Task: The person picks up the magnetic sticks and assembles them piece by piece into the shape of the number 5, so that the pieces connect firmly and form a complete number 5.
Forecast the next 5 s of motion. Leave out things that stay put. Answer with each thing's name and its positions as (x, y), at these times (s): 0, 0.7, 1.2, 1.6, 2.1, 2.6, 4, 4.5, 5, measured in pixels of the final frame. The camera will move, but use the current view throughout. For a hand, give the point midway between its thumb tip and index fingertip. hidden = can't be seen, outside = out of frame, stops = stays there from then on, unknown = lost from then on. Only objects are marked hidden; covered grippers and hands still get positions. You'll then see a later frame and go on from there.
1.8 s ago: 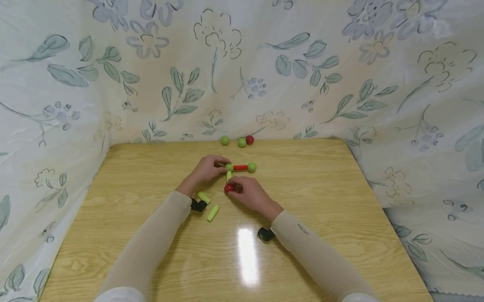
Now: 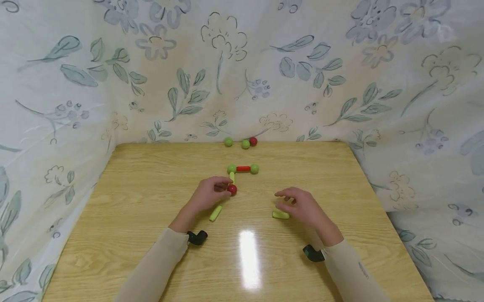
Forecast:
yellow-green magnetic stick: (281, 215) (279, 214) (279, 213) (272, 203) (261, 192) (254, 185) (243, 190) stops
right hand: (277, 202) (280, 215) (279, 216) (274, 206) (263, 194) (256, 187) (244, 190) stops

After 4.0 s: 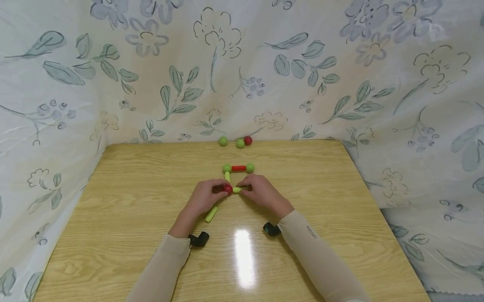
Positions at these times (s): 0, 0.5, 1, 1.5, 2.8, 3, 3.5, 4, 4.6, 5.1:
right hand: (240, 190) (239, 190) (239, 189) (241, 189) (244, 180) (248, 170) (251, 151) (247, 141) (244, 140) (241, 142)

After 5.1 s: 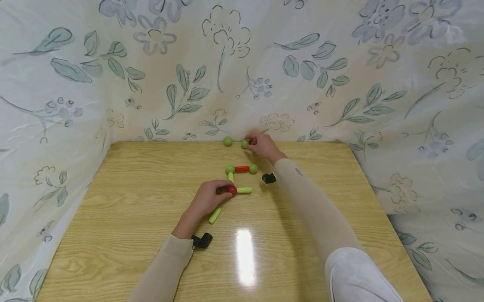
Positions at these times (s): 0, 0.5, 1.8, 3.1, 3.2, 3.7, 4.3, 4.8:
green magnetic ball: (245, 144) (245, 148) (250, 151) (261, 158) (261, 160) (264, 172) (261, 181) (259, 188)
right hand: (247, 143) (246, 146) (252, 150) (263, 158) (264, 160) (266, 174) (264, 182) (262, 188)

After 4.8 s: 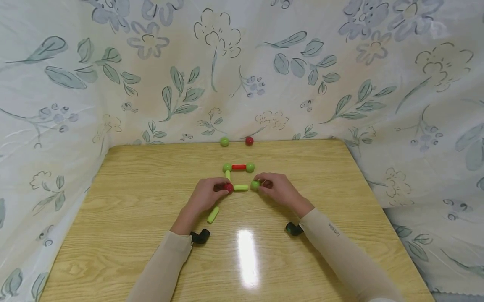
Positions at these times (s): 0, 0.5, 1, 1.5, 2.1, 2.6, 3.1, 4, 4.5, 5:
left hand: (231, 189) (231, 188) (231, 187) (229, 185) (228, 184) (227, 183) (219, 184) (215, 214) (219, 216) (220, 215)

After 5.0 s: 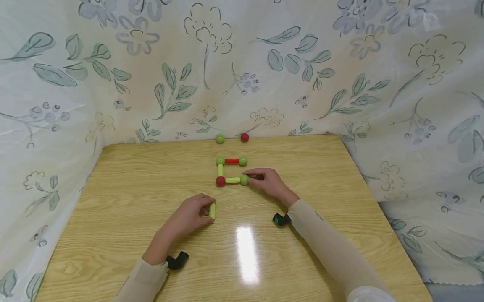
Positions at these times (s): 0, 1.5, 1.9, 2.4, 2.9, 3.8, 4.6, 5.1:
yellow-green magnetic stick: (213, 211) (230, 202) (237, 197) (243, 195) (246, 193) stops
left hand: (215, 212) (233, 204) (239, 199) (245, 196) (248, 194) (248, 192) stops

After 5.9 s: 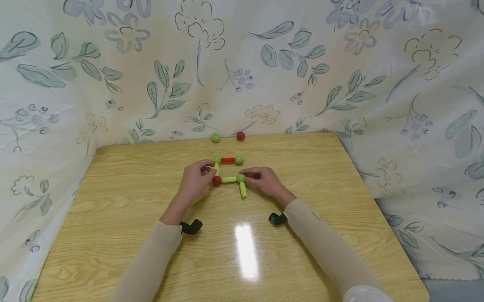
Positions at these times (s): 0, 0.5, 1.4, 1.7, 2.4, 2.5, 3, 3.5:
left hand: (217, 167) (209, 147) (213, 132) (213, 133) (215, 135) stops

